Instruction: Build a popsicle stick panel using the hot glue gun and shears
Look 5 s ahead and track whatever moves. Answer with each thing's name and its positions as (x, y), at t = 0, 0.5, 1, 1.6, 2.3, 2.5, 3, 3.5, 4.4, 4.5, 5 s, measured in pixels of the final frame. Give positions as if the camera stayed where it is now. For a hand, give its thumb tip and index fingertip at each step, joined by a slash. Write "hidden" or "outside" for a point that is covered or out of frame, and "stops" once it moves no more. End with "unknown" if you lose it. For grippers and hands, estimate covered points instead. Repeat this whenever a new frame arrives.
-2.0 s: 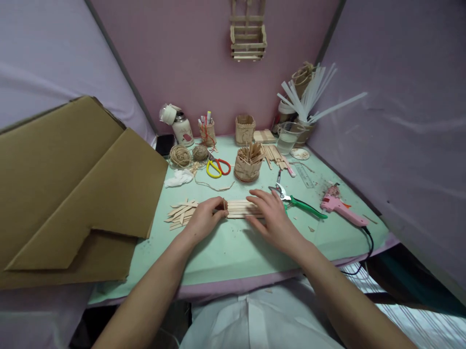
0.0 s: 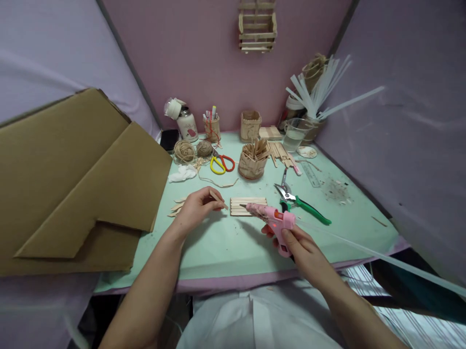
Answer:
pink hot glue gun: (277, 221) (268, 224) (266, 225) (264, 225) (264, 224) (264, 224) (263, 224) (264, 225) (355, 196) (349, 196) (335, 203)
pointed popsicle stick piece: (217, 200) (218, 202) (219, 204) (219, 204) (219, 204) (219, 204) (219, 204) (219, 203) (226, 204) stops
left hand: (224, 204)/(221, 202) (225, 206)/(222, 203) (225, 207)/(223, 205) (226, 208)/(224, 206) (226, 209)/(225, 207) (226, 209)/(225, 207) (226, 208)/(224, 206) (226, 207)/(223, 205) (227, 209)/(226, 209) (228, 209)/(227, 209) (229, 210)/(229, 211)
right hand: (280, 227)/(266, 232) (272, 228)/(259, 238) (268, 229)/(256, 238) (267, 228)/(256, 239) (267, 228)/(259, 241) (267, 227)/(260, 242) (266, 228)/(260, 242) (266, 229)/(260, 244) (353, 200)/(345, 198) (348, 202)/(344, 203) (327, 206)/(334, 188)

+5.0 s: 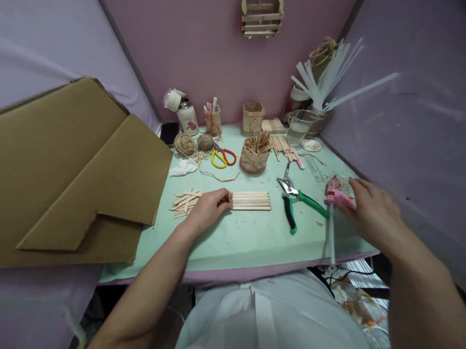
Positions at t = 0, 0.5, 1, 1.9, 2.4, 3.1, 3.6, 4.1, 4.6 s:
right hand: (331, 200)/(338, 182) (246, 208)/(238, 193) (245, 206)/(239, 197) (245, 207)/(237, 190) stops

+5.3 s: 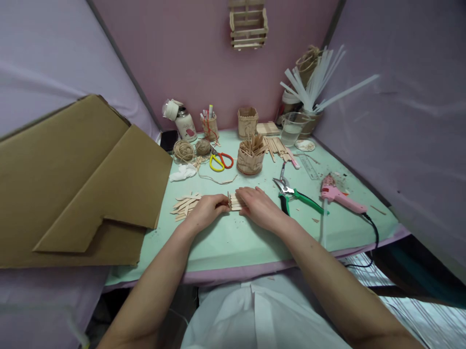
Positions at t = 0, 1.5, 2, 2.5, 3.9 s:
pink hot glue gun: (336, 194) hidden hidden (346, 189) (280, 208)
pointed popsicle stick piece: hidden hidden (180, 194) (200, 196) (248, 215)
left hand: (228, 207)/(231, 209) (185, 185)/(188, 182) (180, 194)/(181, 193) (185, 196)/(185, 199) (254, 216)/(251, 215)

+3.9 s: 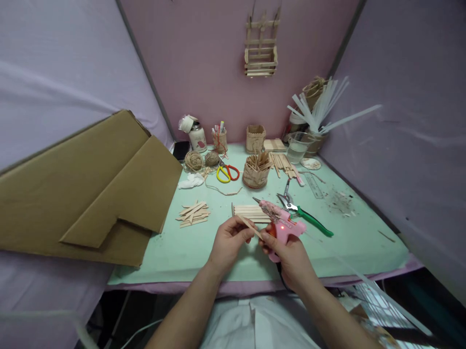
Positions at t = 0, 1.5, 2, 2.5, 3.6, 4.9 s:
pink hot glue gun: (282, 224) (355, 213) (350, 216) (351, 212) (352, 222) (352, 222)
pointed popsicle stick piece: (250, 228) (245, 223) (240, 224) (240, 224) (244, 242) (240, 230)
left hand: (256, 229)/(253, 228) (252, 223)/(249, 222) (245, 222)/(244, 223) (245, 221)/(239, 226) (254, 240)/(255, 238) (247, 226)/(246, 232)
right hand: (261, 231)/(265, 231) (330, 216)/(331, 219) (349, 222)/(355, 225) (343, 220)/(347, 221) (259, 235)/(258, 239) (263, 240)/(258, 247)

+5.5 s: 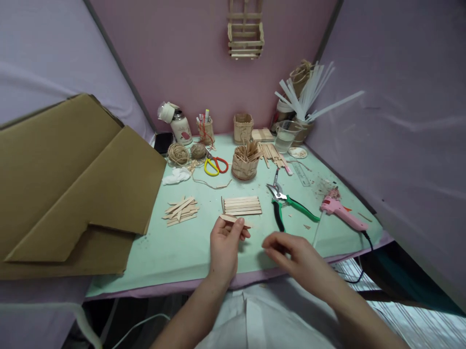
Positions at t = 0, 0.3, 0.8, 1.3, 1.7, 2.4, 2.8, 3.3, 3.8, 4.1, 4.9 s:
pointed popsicle stick piece: (234, 221) (257, 230) (256, 218) (253, 223) (256, 219) (254, 225) (264, 220) (284, 215) (258, 225) (262, 226) (262, 236)
left hand: (243, 216)/(240, 222) (263, 225)/(258, 230) (266, 228)/(263, 230) (257, 236)/(257, 238) (263, 231)/(260, 235) (256, 238)/(255, 241) (254, 230)/(251, 237) (280, 247)/(284, 250) (268, 224)/(267, 226) (264, 223)/(270, 226) (257, 232)/(261, 243)
right hand: (270, 252)/(269, 257) (285, 251)/(282, 253) (262, 226)/(267, 237) (258, 233)/(266, 243) (262, 231)/(265, 241) (258, 235)/(265, 246) (270, 232)/(275, 244) (290, 230)/(293, 243) (262, 237)/(261, 249) (265, 235)/(266, 248) (266, 241)/(269, 257)

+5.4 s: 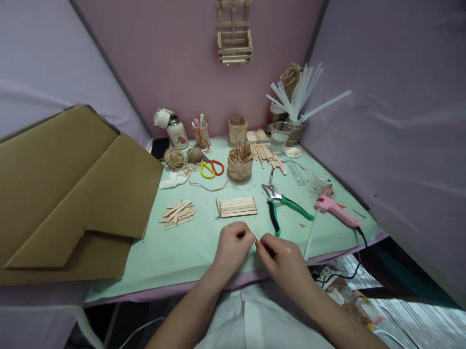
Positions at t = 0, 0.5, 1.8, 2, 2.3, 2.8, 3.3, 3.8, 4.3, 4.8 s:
pink hot glue gun: (331, 206) (331, 206) (331, 206) (331, 206) (331, 206) (331, 206) (331, 202) (311, 214) (278, 232) (276, 231)
pointed popsicle stick piece: (252, 234) (257, 228) (246, 234) (245, 233) (219, 209) (216, 219) (216, 224) (218, 230) (216, 233) (216, 234)
left hand: (249, 235)/(247, 243) (245, 237)/(241, 250) (252, 243)/(248, 243) (247, 238)/(245, 238) (219, 218)/(215, 215) (220, 218)/(216, 216) (220, 224)/(217, 223) (220, 230)/(216, 228) (219, 233)/(216, 232) (219, 235)/(217, 233)
right hand: (259, 242)/(268, 259) (262, 240)/(270, 256) (249, 243)/(253, 268) (261, 246)/(255, 243) (339, 211)/(337, 209) (331, 215)/(338, 210) (332, 208)/(336, 208) unknown

